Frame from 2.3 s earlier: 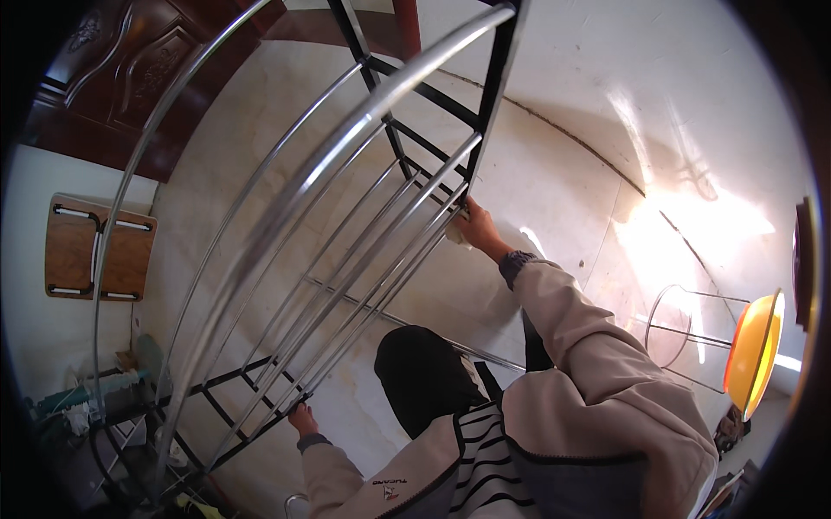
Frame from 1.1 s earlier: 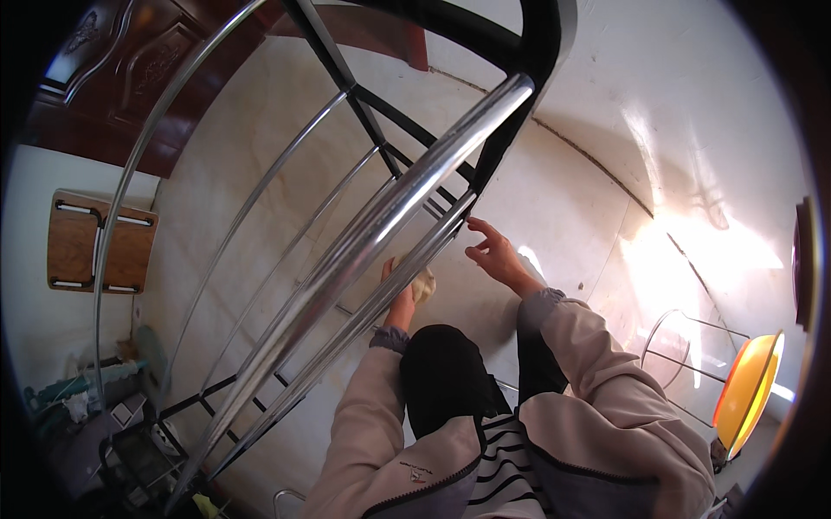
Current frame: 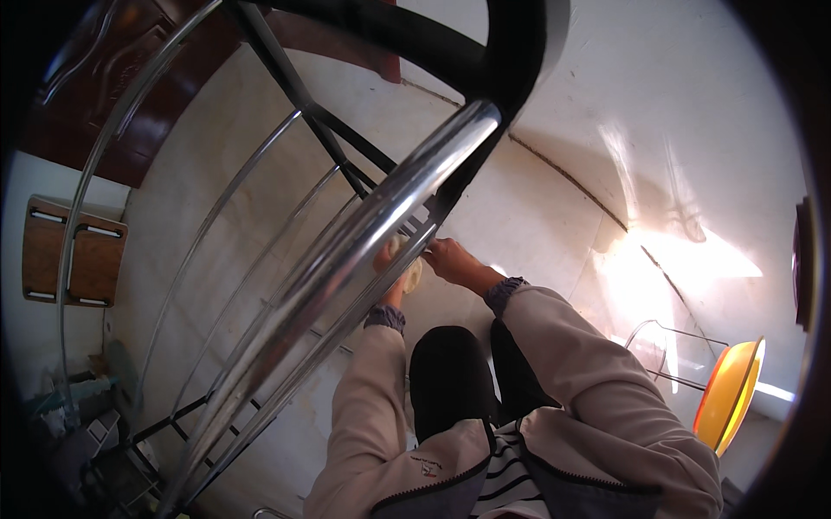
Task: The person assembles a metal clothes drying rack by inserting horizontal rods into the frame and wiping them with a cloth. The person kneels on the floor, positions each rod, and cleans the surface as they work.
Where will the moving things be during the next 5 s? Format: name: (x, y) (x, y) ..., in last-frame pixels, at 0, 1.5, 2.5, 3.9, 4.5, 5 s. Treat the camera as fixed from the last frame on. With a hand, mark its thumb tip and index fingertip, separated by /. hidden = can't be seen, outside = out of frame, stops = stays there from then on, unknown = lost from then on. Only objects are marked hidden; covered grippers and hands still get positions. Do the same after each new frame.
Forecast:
black and chrome metal rack: (312, 253) (286, 472) stops
pale yellow wiping cloth: (408, 271) (436, 317) (487, 347) (507, 414) (541, 408) (489, 464)
thin chrome rod: hidden (386, 411) (412, 365) (424, 493) (447, 508) outside
left hand: (404, 246)/(396, 242) (357, 405)/(358, 408) (415, 360)/(423, 361) (338, 517)/(365, 516) outside outside
right hand: (423, 254)/(424, 251) (452, 297)/(441, 291) (496, 330)/(478, 333) (522, 411)/(517, 413) (549, 403)/(543, 412) (509, 442)/(499, 460)

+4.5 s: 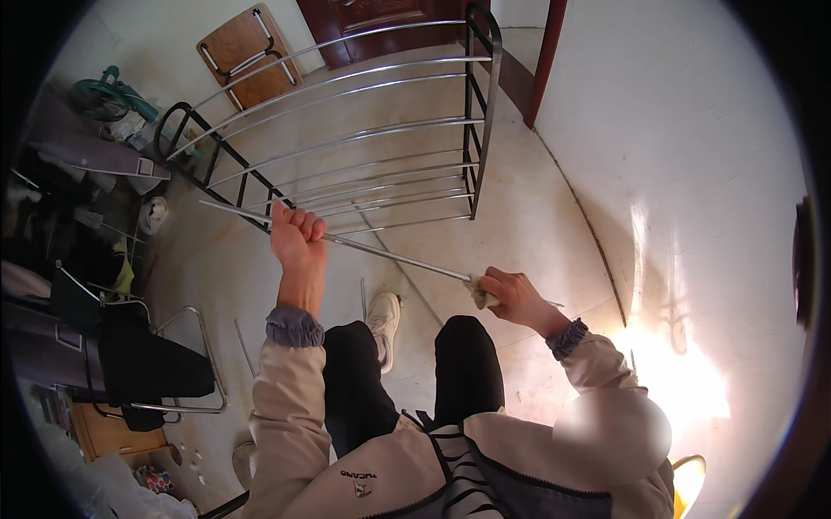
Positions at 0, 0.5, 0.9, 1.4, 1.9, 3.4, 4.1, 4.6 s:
pale yellow wiping cloth: (482, 291) (420, 284) (530, 290) (420, 205) (504, 284) (515, 235) (515, 239) (486, 241)
thin chrome rod: (377, 250) (374, 241) (356, 249) (410, 222) (355, 233) (399, 241) (417, 255) (407, 288)
left hand: (271, 198)/(284, 224) (290, 188)/(303, 218) (220, 213)/(238, 235) (343, 175)/(364, 206) (263, 193)/(282, 218) (433, 234)/(432, 213) (456, 238)/(457, 218) (466, 263)/(464, 254)
right hand: (489, 301)/(482, 288) (443, 289)/(431, 273) (544, 294)/(541, 285) (425, 257)/(425, 233) (522, 293)/(516, 282) (537, 255)/(523, 251) (542, 234)/(520, 217) (497, 234)/(492, 224)

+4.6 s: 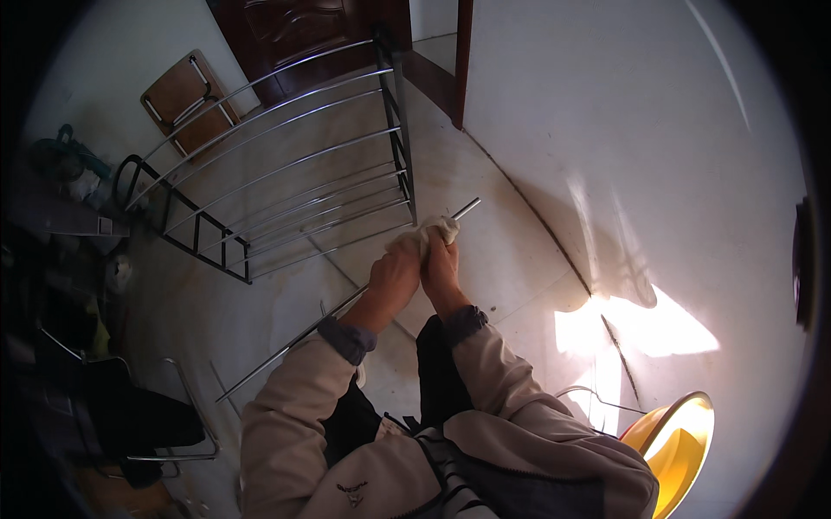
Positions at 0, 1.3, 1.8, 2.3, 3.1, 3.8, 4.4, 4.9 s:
pale yellow wiping cloth: (426, 236) (523, 211) (398, 234) (538, 184) (407, 228) (483, 260) (431, 280) (435, 232)
thin chrome rod: (360, 293) (404, 247) (448, 204) (408, 246) (336, 118) (172, 305) (261, 271) (295, 268)
left hand: (410, 259)/(406, 251) (293, 287)/(278, 271) (365, 258)/(349, 264) (305, 301)/(291, 305) (326, 209)/(324, 187) (113, 318)/(125, 309) (226, 266)/(236, 265) (254, 267)/(262, 267)
right hand: (434, 226)/(428, 219) (542, 205)/(533, 197) (420, 216)/(413, 212) (558, 173)/(548, 170) (413, 230)/(403, 225) (483, 258)/(478, 253) (448, 276)/(430, 267) (444, 231)/(426, 209)

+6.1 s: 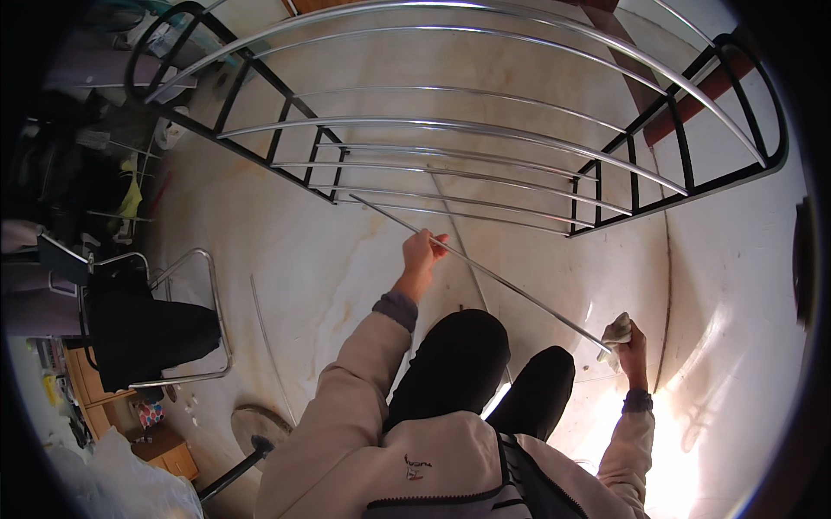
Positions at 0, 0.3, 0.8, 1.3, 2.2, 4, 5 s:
pale yellow wiping cloth: (614, 337) (608, 337) (589, 345) (580, 350) stops
thin chrome rod: (480, 269) (459, 249) (448, 213) (442, 208) (456, 209) (456, 208) (447, 209)
left hand: (428, 231)/(433, 235) (405, 212)/(411, 217) (404, 195)/(409, 198) (414, 188)/(418, 192) (410, 186)/(412, 189) (409, 186)/(412, 188) (416, 186)/(418, 190)
right hand: (620, 336)/(614, 327) (610, 330)/(606, 326) (593, 339)/(589, 332) (583, 345)/(582, 339) (568, 352)/(577, 341) (578, 353)/(579, 341) (577, 346)/(578, 335)

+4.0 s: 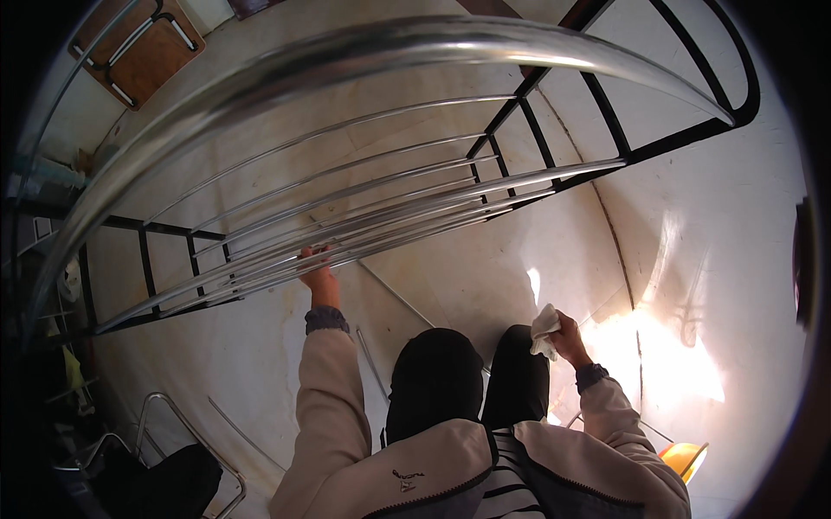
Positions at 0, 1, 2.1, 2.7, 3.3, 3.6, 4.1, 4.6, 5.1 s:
pale yellow wiping cloth: (544, 330) (543, 328) (541, 329) (543, 328) (544, 330) (544, 329) (543, 328) (547, 302) (536, 267)
left hand: (304, 245)/(308, 245) (311, 242)/(315, 245) (307, 245)/(312, 251) (308, 243)/(312, 245) (321, 243)/(330, 248) (324, 241)/(331, 247) (320, 237)/(326, 240) (323, 236)/(329, 240) (275, 283)/(270, 287)
right hand: (547, 332)/(542, 320) (543, 327)/(539, 316) (539, 332)/(537, 319) (539, 331)/(539, 317) (542, 329)/(541, 319) (542, 329)/(540, 318) (545, 324)/(540, 315) (550, 300)/(544, 272) (531, 251)/(522, 243)

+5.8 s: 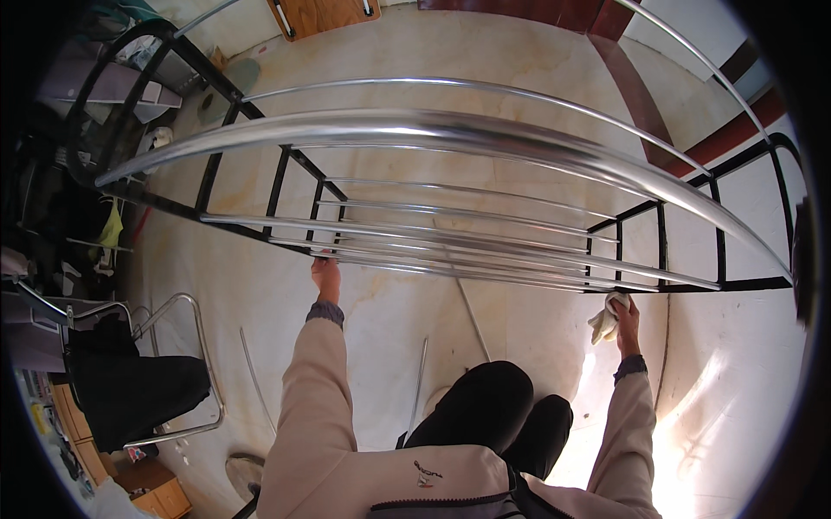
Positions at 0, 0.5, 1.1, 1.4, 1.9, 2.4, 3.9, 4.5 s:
black and chrome metal rack: (448, 208) (449, 200) (467, 215) (465, 220) (467, 223) (466, 221) (477, 203) (486, 189)
pale yellow wiping cloth: (606, 318) (628, 270) (605, 313) (592, 335) hidden hidden (652, 259) (652, 249)
thin chrome rod: (457, 269) (470, 256) (486, 240) (484, 241) (486, 236) (489, 234) hidden hidden
left hand: (330, 252)/(329, 250) (346, 286)/(348, 278) (350, 257)/(356, 258) (356, 255)/(363, 259) (360, 252)/(365, 260) (360, 248)/(367, 262) (346, 249)/(353, 258) (350, 251)/(358, 255)
right hand: (615, 302)/(615, 290) (634, 244)/(632, 239) (614, 281)/(610, 274) (591, 296)/(587, 290) (581, 300)/(579, 292) (578, 309)/(576, 301) (656, 244)/(668, 229) (656, 226)/(661, 216)

